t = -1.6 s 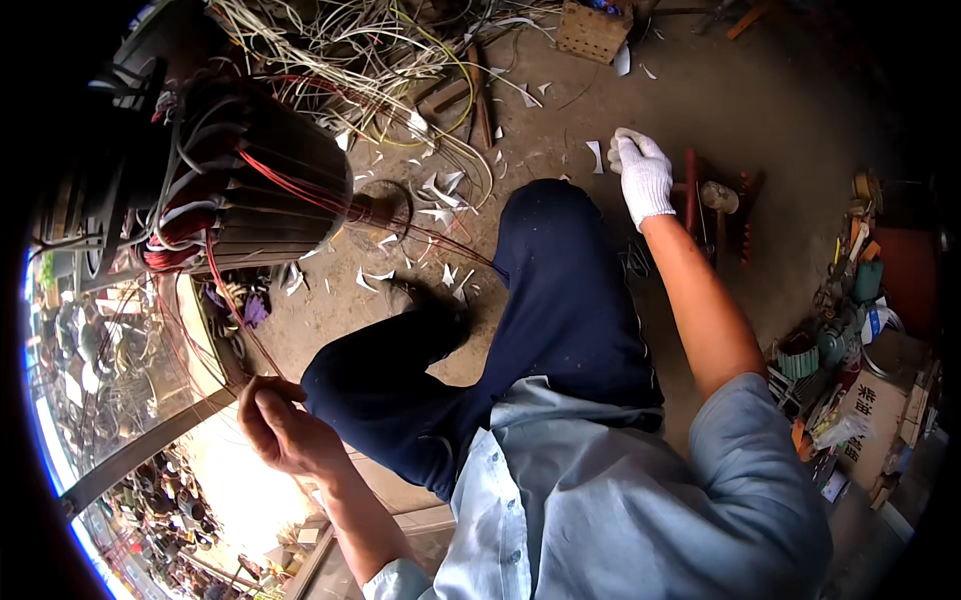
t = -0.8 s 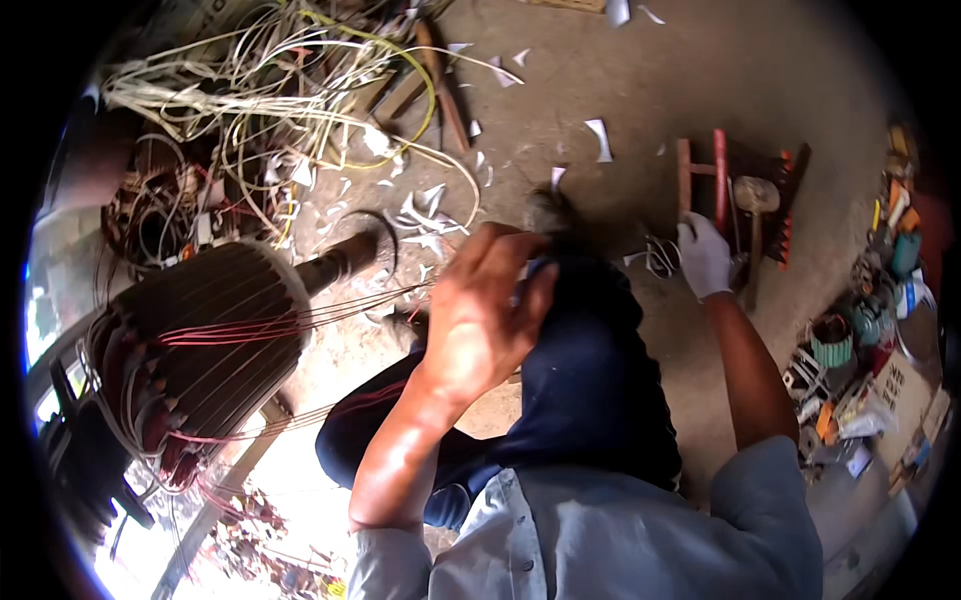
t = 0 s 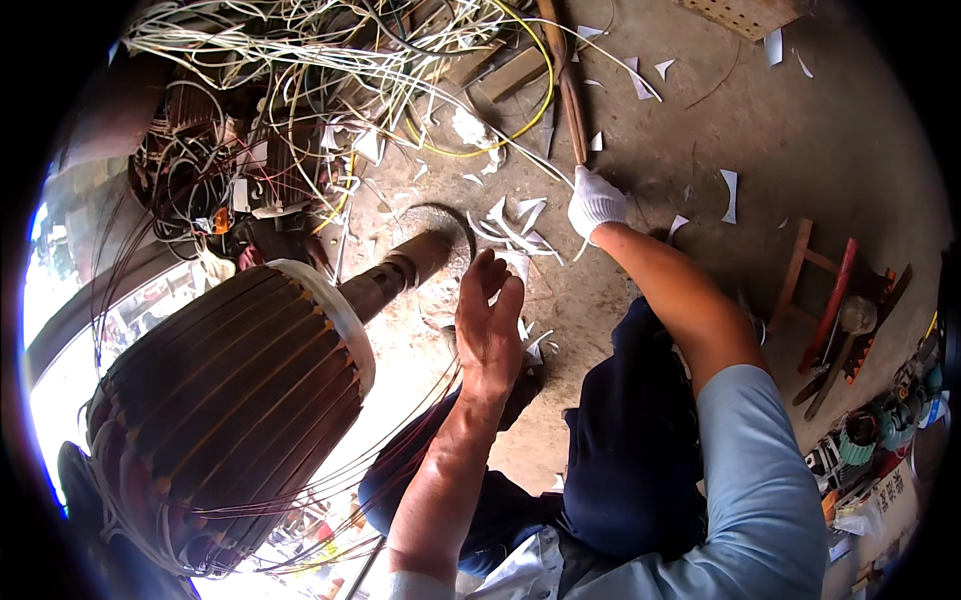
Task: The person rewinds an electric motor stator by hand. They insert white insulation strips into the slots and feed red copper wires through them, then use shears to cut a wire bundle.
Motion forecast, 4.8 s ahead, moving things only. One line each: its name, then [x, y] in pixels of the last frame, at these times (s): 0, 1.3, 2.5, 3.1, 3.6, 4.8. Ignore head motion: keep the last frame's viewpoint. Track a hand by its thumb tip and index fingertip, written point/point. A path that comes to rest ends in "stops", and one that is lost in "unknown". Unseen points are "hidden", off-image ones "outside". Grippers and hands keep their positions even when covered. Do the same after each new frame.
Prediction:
metal shears: [749, 318] [737, 315] [637, 245] hidden hidden hidden
white insulation sleeve: [575, 192] [562, 270] [563, 325] outside hidden [142, 526]
left hand: [511, 280]/[487, 256] [511, 182]/[532, 174] [561, 265]/[575, 267] outside outside [172, 506]/[174, 486]
right hand: [577, 187]/[584, 178] [734, 327]/[749, 317] [631, 261]/[635, 236] [718, 287]/[719, 256] outside [198, 535]/[186, 511]

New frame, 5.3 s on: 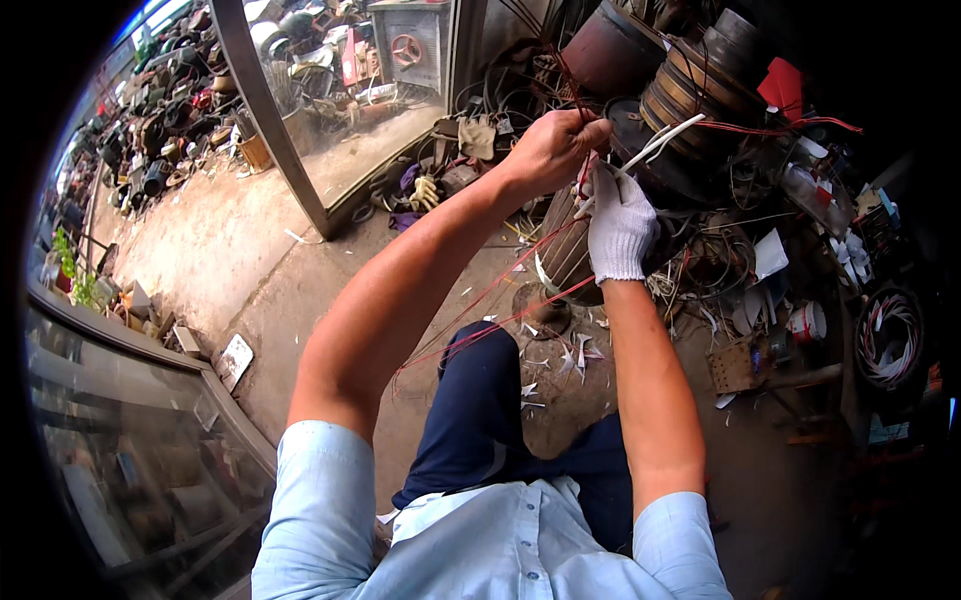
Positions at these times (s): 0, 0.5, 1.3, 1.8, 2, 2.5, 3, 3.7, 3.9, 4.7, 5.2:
white insulation sleeve: [652, 147] [612, 157] [738, 313] [676, 386] [730, 301] [551, 180] [691, 318] [798, 501] [801, 469] [787, 469] [780, 461]
red copper wire bundle: [583, 127] [575, 336] [660, 316] [602, 358] [609, 289] [618, 309] [659, 326] [729, 397] [738, 399] [723, 385] [717, 375]
left hand: [611, 128]/[605, 139] [605, 381]/[613, 371] [622, 239]/[631, 213] [582, 230]/[592, 218] [611, 344]/[629, 329] [638, 451]/[669, 434] [617, 405]/[654, 384] [730, 452]/[743, 438] [747, 461]/[733, 450] [737, 446]/[756, 437] [727, 450]/[749, 440]
right hand: [602, 171]/[592, 171] [554, 195]/[565, 203] [700, 385]/[692, 386] [621, 453]/[609, 452] [683, 351]/[668, 358] [584, 212]/[587, 210] [683, 388]/[682, 385] [819, 486]/[813, 462] [831, 452]/[831, 421] [770, 448]/[767, 437] [753, 444]/[754, 434]

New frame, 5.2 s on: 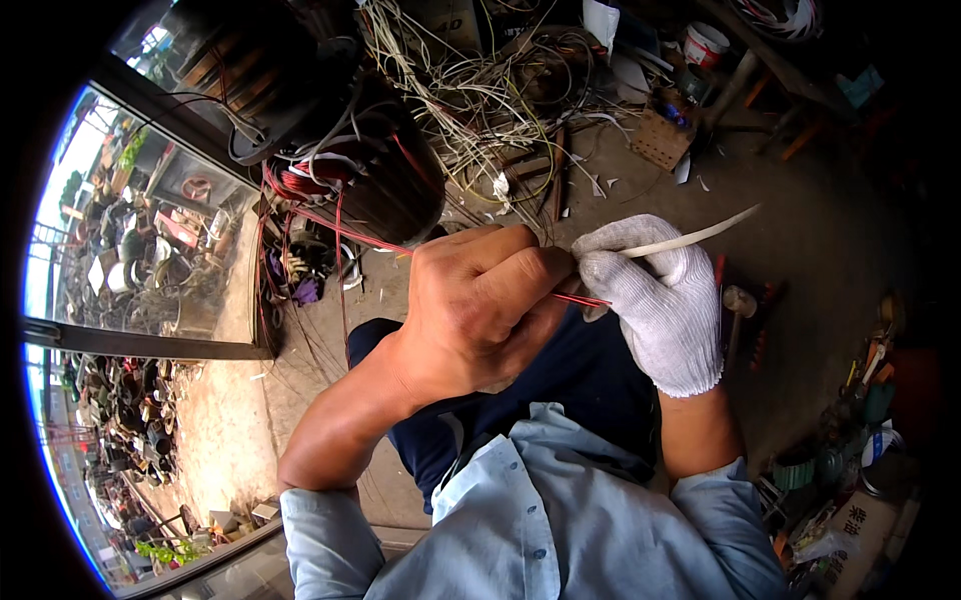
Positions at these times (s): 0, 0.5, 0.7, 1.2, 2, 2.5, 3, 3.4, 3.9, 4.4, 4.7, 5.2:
white insulation sleeve: [673, 243] [719, 268] [725, 276] [723, 280] [732, 293] [724, 304] [733, 389] [724, 407] [714, 374] [707, 336] [701, 311] [697, 269]
red copper wire bundle: [408, 252] [406, 242] [403, 244] [402, 249] [395, 243] [386, 244] [382, 252] [381, 255] [384, 257] [401, 261] [406, 259] [381, 259]
left hand: [559, 297]/[568, 264] [584, 281]/[562, 265] [581, 286]/[556, 271] [581, 293]/[554, 284] [575, 293]/[563, 255] [570, 289]/[566, 250] [561, 308]/[538, 290] [561, 316]/[534, 298] [557, 317]/[531, 294] [554, 306]/[560, 266] [551, 288]/[564, 249] [545, 272]/[557, 252]
right hand: [588, 261]/[583, 243] [654, 266]/[645, 238] [654, 270]/[647, 236] [644, 282]/[640, 250] [640, 287]/[638, 256] [641, 289]/[632, 262] [598, 334]/[608, 301] [596, 350]/[613, 317] [606, 336]/[613, 300] [592, 320]/[591, 292] [585, 294]/[589, 265] [600, 259]/[596, 226]

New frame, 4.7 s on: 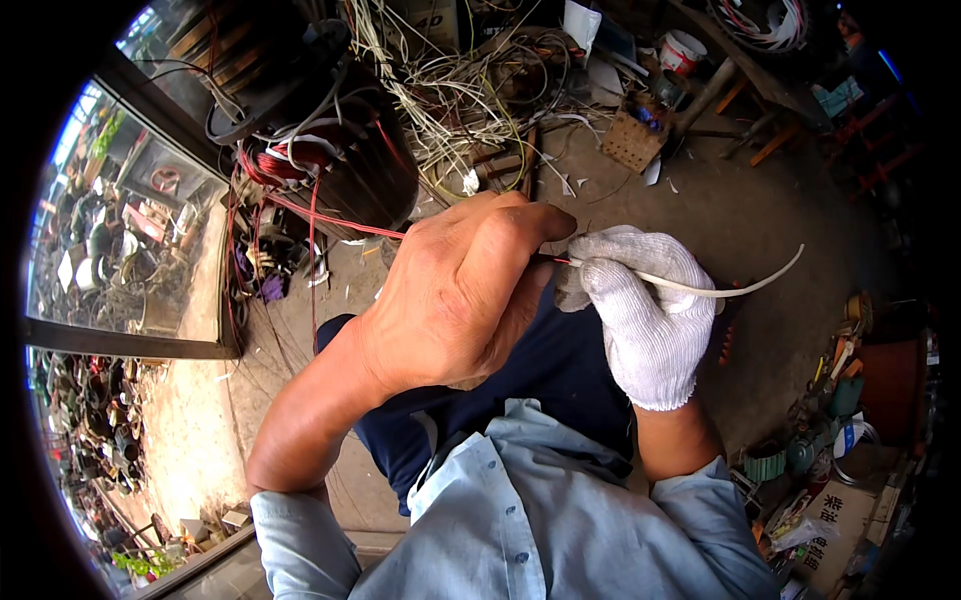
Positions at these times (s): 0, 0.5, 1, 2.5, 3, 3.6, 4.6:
white insulation sleeve: [694, 291] [690, 250] [695, 248] [715, 276] [714, 259] [653, 217] [642, 220]
red copper wire bundle: [396, 235] [368, 236] [378, 224] [396, 218] [415, 211] [459, 214] [486, 213]
left hand: [544, 269]/[564, 227] [539, 252]/[553, 232] [519, 237]/[546, 223] [527, 255]/[553, 224] [490, 231]/[488, 196] [442, 227]/[433, 202] [479, 224]/[475, 208]
right hand: [578, 276]/[582, 247] [594, 240]/[590, 208] [610, 221]/[599, 196] [610, 229]/[599, 207] [591, 222]/[577, 199] [580, 193]/[547, 176] [513, 205]/[502, 202]

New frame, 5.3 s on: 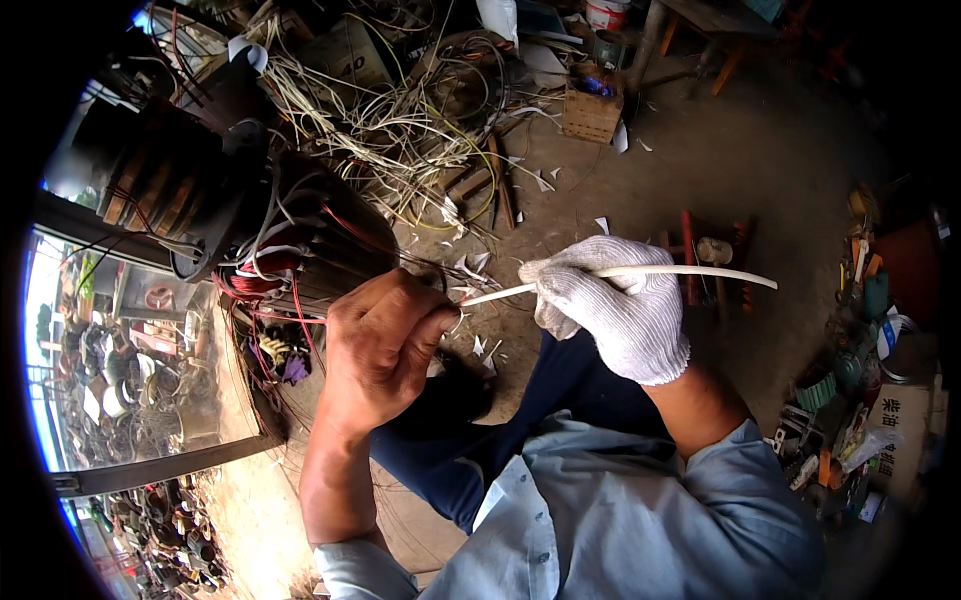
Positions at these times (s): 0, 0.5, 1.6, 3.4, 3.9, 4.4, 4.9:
white insulation sleeve: [623, 271] [603, 258] [435, 212] [328, 408] [304, 429] [261, 380] [274, 394]
red copper wire bundle: [455, 306] [443, 301] [352, 271] [328, 408] [348, 510] [282, 503] [306, 506]
left hand: [451, 314]/[443, 310] [446, 312]/[431, 306] [331, 294]/[306, 261] [309, 358]/[269, 340] [285, 376]/[268, 379] [255, 314]/[247, 301] [257, 308]/[253, 302]
right hand: [544, 280]/[530, 273] [826, 209]/[792, 225] [429, 200]/[402, 213] [405, 519]/[367, 477] [385, 586]/[352, 560] outside/[312, 598] outside/[341, 599]

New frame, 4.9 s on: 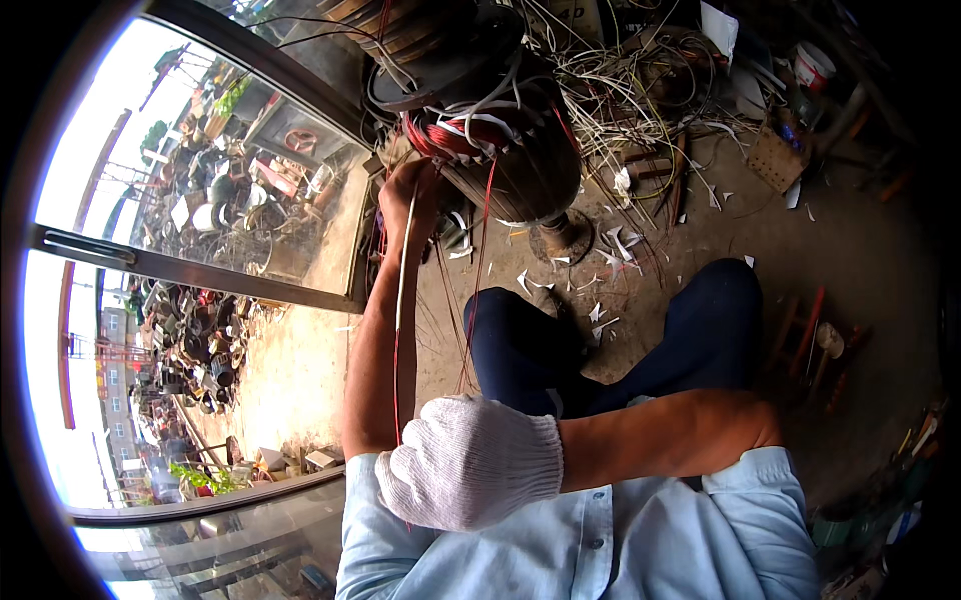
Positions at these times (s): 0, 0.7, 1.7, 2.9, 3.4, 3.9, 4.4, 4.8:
red copper wire bundle: [396, 360] [420, 359] [412, 321] [411, 336] [430, 331] [409, 317] [417, 320] [420, 330]
left hand: [432, 168]/[428, 162] [434, 162]/[442, 166] [437, 151]/[449, 164] [425, 169]/[435, 174] [422, 180]/[430, 194] [436, 162]/[441, 176] [438, 156]/[441, 174] [440, 164]/[443, 164]
right hand: [412, 500]/[388, 465] [437, 478]/[433, 464] [424, 479]/[419, 469] [443, 460]/[435, 453] [448, 430]/[453, 442] [418, 451]/[429, 452] [428, 450]/[437, 448] [433, 453]/[448, 455]

